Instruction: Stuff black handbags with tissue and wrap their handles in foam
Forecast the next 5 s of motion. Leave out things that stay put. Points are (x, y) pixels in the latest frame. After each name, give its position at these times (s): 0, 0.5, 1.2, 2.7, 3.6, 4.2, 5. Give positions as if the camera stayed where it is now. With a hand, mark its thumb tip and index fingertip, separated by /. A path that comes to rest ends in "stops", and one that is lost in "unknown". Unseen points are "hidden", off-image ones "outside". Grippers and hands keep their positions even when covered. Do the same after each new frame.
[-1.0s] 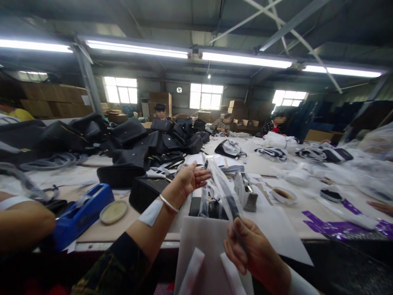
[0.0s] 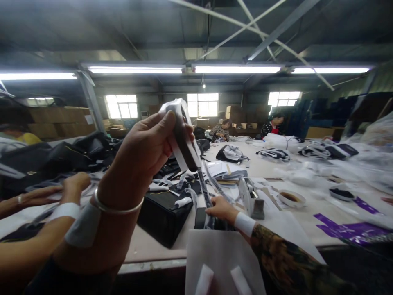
black strap in clear plastic sleeve: (183, 139) (202, 196) (204, 210) (201, 210) (203, 214) (201, 211) (204, 215)
left hand: (177, 110)/(183, 119) (206, 189)/(207, 197) (206, 223)/(205, 231) (202, 229)/(204, 229) (205, 239)/(204, 248) (206, 240)/(208, 247) (206, 239)/(203, 250)
right hand: (207, 212)/(210, 211) (218, 205)/(216, 226) (210, 234)/(213, 244) (204, 241)/(205, 243) (206, 253)/(213, 259) (208, 248)/(209, 257) (208, 250)/(213, 261)

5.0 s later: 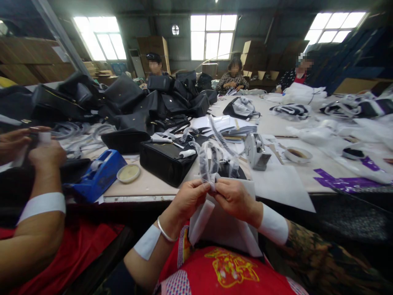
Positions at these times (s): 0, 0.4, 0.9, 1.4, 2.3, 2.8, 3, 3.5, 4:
black strap in clear plastic sleeve: (209, 165) (214, 174) (212, 174) (211, 180) (214, 186) (220, 197) (220, 198) (217, 202) (215, 199)
white foam strip: (201, 221) (201, 221) (201, 221) (201, 221) (201, 221) (209, 210) (210, 214) (200, 230) (208, 225)
left hand: (211, 185)/(206, 192) (216, 196)/(220, 197) (214, 189)/(213, 191) (212, 192)/(213, 198) (216, 194)/(217, 205) (207, 213)/(205, 211) (210, 221)/(204, 219) (199, 237)/(199, 248) (209, 230)/(210, 231)
right hand: (211, 193)/(215, 200) (215, 184)/(219, 191) (212, 198)/(216, 201) (212, 197)/(217, 203) (215, 205)/(217, 210) (219, 200)/(222, 209) (218, 202)/(221, 212) (214, 206)/(218, 215) (205, 216)/(212, 227)

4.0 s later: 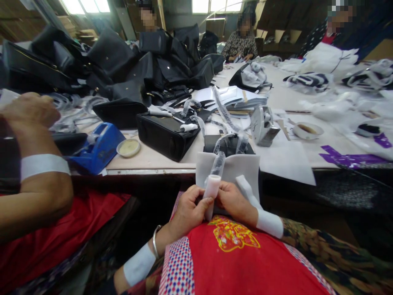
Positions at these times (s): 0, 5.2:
right hand: (206, 187)/(213, 197) (284, 133)/(285, 142)

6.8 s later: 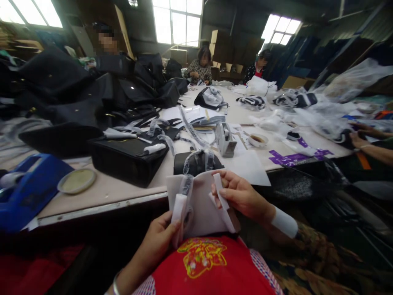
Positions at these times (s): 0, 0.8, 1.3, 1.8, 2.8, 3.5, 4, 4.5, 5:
black strap in clear plastic sleeve: (186, 209) (185, 203) (185, 199) (185, 196) (186, 194) hidden hidden hidden hidden
white foam strip: (178, 215) (177, 214) (180, 216) (180, 218) (182, 216) (175, 230) (179, 231) (181, 227) hidden
brown and white paper strip: (220, 195) (195, 223) (188, 223) (172, 218) (186, 227) hidden hidden hidden hidden
left hand: (183, 221)/(186, 218) (180, 217)/(177, 210) (184, 221)/(178, 209) (182, 228)/(183, 221) (184, 226)/(187, 224) (187, 229)/(187, 233) (189, 229)/(189, 234) (188, 227)/(188, 238) (189, 234)/(189, 237)
right hand: (218, 195)/(213, 181) (205, 222)/(205, 228) (189, 218)/(188, 224) (187, 219)/(184, 222) (191, 235)/(186, 240) (175, 226)/(178, 233) (179, 225)/(183, 227) (181, 222)/(184, 225) (182, 232)/(184, 231)

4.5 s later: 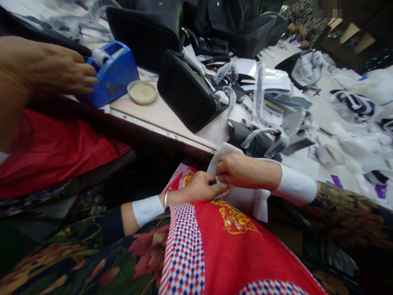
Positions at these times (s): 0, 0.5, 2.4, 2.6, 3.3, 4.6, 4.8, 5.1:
black strap in clear plastic sleeve: hidden hidden hidden hidden (244, 167) (246, 167) (250, 162) (248, 159)
white foam strip: (218, 182) hidden (227, 181) (227, 183) (234, 182) (229, 182) (227, 178) (225, 173)
left hand: (227, 187)/(218, 193) (221, 191)/(218, 193) (229, 186)/(222, 187) (224, 187)/(222, 188) (227, 187)/(225, 190) (227, 188)/(226, 186) (227, 185)/(226, 184) (234, 189)/(226, 182)
right hand: (221, 178)/(224, 183) (218, 186)/(219, 186) (305, 141)/(301, 142) (313, 141)/(306, 148) (231, 188)/(232, 200) (229, 187)/(226, 195) (228, 184)/(228, 194) (228, 182)/(224, 190)

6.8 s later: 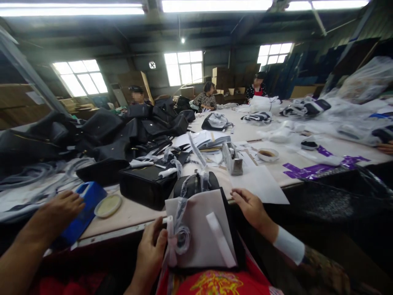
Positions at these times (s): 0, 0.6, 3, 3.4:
white foam strip: (171, 239) (166, 245) stops
black strap in clear plastic sleeve: (198, 153) (201, 158) (190, 130) (193, 160)
left hand: (167, 227)/(164, 219) (195, 181)/(197, 182) (119, 92)/(127, 95) (174, 149)/(181, 142)
right hand: (232, 195)/(230, 193) (202, 166)/(204, 160) (206, 149)/(206, 139) (197, 150)/(187, 165)

